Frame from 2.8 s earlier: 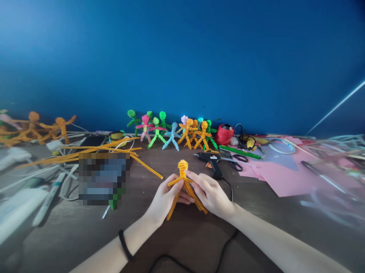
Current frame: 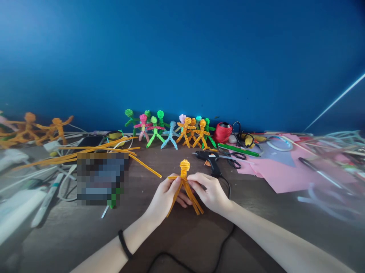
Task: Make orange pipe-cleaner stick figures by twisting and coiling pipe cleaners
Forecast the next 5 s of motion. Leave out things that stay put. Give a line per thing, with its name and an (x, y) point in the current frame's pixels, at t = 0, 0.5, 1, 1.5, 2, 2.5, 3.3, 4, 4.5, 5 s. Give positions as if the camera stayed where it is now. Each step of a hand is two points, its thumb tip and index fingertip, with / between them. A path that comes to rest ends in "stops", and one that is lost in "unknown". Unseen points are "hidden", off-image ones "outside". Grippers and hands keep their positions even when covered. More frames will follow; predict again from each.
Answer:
orange pipe-cleaner stick figure: (184, 182) (184, 183) (183, 184) (182, 187) (178, 180) (171, 186) (174, 184) (168, 170) (166, 171) (172, 174)
single orange pipe cleaner: (145, 166) (145, 166) (145, 166) (145, 166) (145, 166) (146, 167) (193, 176) (196, 185) (194, 179) (192, 181)
left hand: (184, 177)/(185, 184) (188, 179)/(186, 184) (188, 182)/(186, 188) (185, 183)/(186, 186) (183, 179)/(184, 178) (172, 181)/(176, 188) (174, 179)/(178, 184) (170, 171)/(175, 165) (169, 169)/(173, 166) (176, 172)/(174, 183)
right hand: (192, 182)/(186, 184) (191, 183)/(184, 184) (192, 182)/(184, 178) (191, 187)/(180, 180) (192, 183)/(183, 171) (166, 177)/(165, 174) (205, 175)/(205, 178) (186, 170)/(182, 168) (181, 162)/(180, 157) (181, 159)/(176, 158)

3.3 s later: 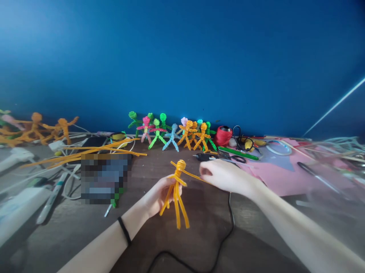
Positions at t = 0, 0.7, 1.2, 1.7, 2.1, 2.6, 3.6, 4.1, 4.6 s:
orange pipe-cleaner stick figure: (176, 184) (170, 171) (168, 172) (175, 175) (178, 178) (164, 171) (167, 171) (169, 173) (178, 183)
single orange pipe cleaner: (195, 177) (197, 186) (195, 180) (194, 181) (192, 181) (195, 173) (197, 185) (199, 187) (203, 189)
left hand: (177, 180)/(180, 184) (172, 171)/(177, 166) (172, 170)/(176, 167) (178, 173)/(177, 184) (180, 177)/(184, 186) (167, 168)/(169, 171) (168, 166)/(167, 174) (170, 169)/(168, 172) (178, 179)/(175, 184)
right hand: (206, 176)/(206, 179) (187, 172)/(183, 169) (183, 163)/(182, 159) (183, 161)/(178, 159) (184, 162)/(176, 159) (186, 161)/(182, 173) (178, 173)/(178, 175) (179, 175)/(179, 176) (182, 181)/(189, 180)

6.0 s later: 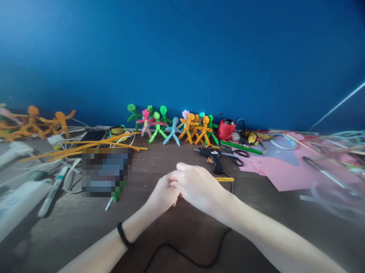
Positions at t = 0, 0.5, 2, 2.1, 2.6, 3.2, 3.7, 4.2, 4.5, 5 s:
orange pipe-cleaner stick figure: (180, 195) (168, 170) (177, 170) (179, 171) (180, 174) (180, 175) (176, 174) (176, 172) (177, 173) (177, 161)
single orange pipe cleaner: (222, 179) (228, 183) (215, 152) (213, 152) (204, 153) (193, 153) (175, 148) (167, 140) (197, 144) (164, 148)
left hand: (179, 189)/(181, 194) (173, 166)/(171, 167) (180, 170)/(174, 173) (182, 172)/(176, 175) (182, 173)/(177, 174) (182, 175)/(175, 167) (179, 169)/(176, 164) (173, 162)/(170, 164) (175, 169)/(177, 170) (175, 166)/(176, 166)
right hand: (175, 182)/(178, 189) (179, 172)/(179, 176) (187, 169)/(187, 170) (186, 168)/(186, 169) (191, 164)/(179, 153) (184, 175)/(182, 177) (180, 174)/(179, 175) (178, 173)/(181, 175) (178, 173)/(181, 177) (181, 161)/(183, 166)

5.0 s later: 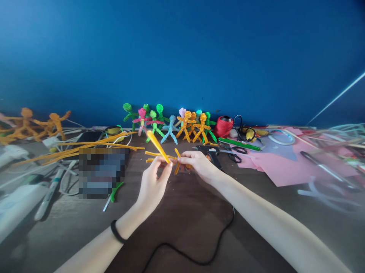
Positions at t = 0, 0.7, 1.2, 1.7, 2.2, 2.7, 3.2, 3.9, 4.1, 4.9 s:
orange pipe-cleaner stick figure: (173, 160) (172, 160) (169, 179) (170, 180) (173, 166) (174, 158) (171, 166) (173, 173) (175, 164) (176, 152)
single orange pipe cleaner: (159, 147) (156, 152) (147, 153) (150, 152) (147, 154) (147, 155) (146, 161) (149, 150) (154, 155) (152, 164)
left hand: (171, 165)/(173, 165) (171, 165)/(171, 165) (169, 167)/(167, 167) (167, 168)/(168, 170) (171, 164)/(172, 164) (173, 162)/(174, 162) (171, 169)/(170, 167) (164, 158)/(165, 159) (171, 160)/(170, 162) (173, 162)/(170, 164)
right hand: (177, 160)/(179, 164) (178, 159)/(177, 162) (175, 180)/(173, 181) (175, 181)/(174, 182) (176, 167)/(177, 170) (179, 158)/(180, 161) (177, 166)/(176, 168) (177, 174)/(178, 175) (178, 164)/(181, 168) (183, 155)/(183, 157)

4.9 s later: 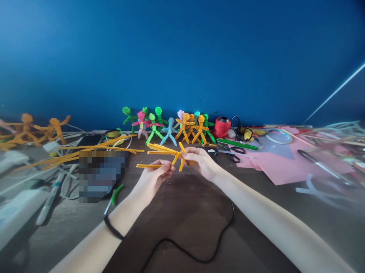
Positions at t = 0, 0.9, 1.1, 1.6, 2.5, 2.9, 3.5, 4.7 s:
orange pipe-cleaner stick figure: (175, 154) (174, 175) (177, 167) (177, 153) (172, 180) (172, 178) (176, 175) (177, 154)
single orange pipe cleaner: (152, 166) (156, 157) (166, 164) (159, 166) (156, 164) (157, 164) (169, 164) (167, 164)
left hand: (173, 164)/(170, 166) (169, 163)/(167, 164) (175, 167)/(174, 170) (176, 166)/(172, 170) (170, 168)/(164, 169) (168, 167)/(165, 166) (177, 170)/(175, 172) (169, 166)/(170, 169)
right hand: (182, 156)/(182, 159) (179, 175)/(178, 177) (178, 167)/(181, 170) (184, 155)/(184, 157) (178, 180)/(176, 181) (178, 179)/(177, 180) (177, 176)/(178, 179) (184, 155)/(184, 157)

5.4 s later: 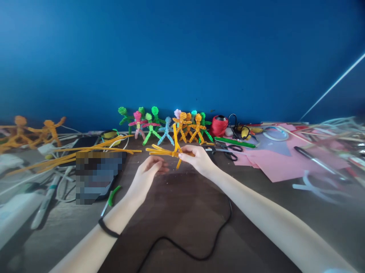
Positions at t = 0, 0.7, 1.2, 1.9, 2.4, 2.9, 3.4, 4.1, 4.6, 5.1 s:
orange pipe-cleaner stick figure: (172, 154) (167, 164) (169, 159) (166, 175) (166, 179) (168, 172) (168, 159) (166, 178) (164, 186) (166, 174)
single orange pipe cleaner: (176, 138) (169, 181) (166, 182) hidden hidden hidden hidden hidden hidden hidden
left hand: (164, 162)/(163, 162) (174, 172)/(173, 177) (173, 173)/(175, 178) (167, 173)/(166, 176) (161, 165)/(162, 169) (166, 167)/(165, 172) (176, 173)/(177, 180) (165, 174)/(163, 178) (164, 174)/(157, 181) (164, 168)/(162, 176)
right hand: (178, 155)/(177, 156) (176, 164)/(174, 165) (176, 159)/(175, 162) (174, 174)/(172, 175) (173, 180)/(171, 181) (173, 174)/(173, 175) (175, 161)/(174, 163) (172, 178)/(170, 179) (170, 188)/(171, 189) (172, 175)/(173, 177)

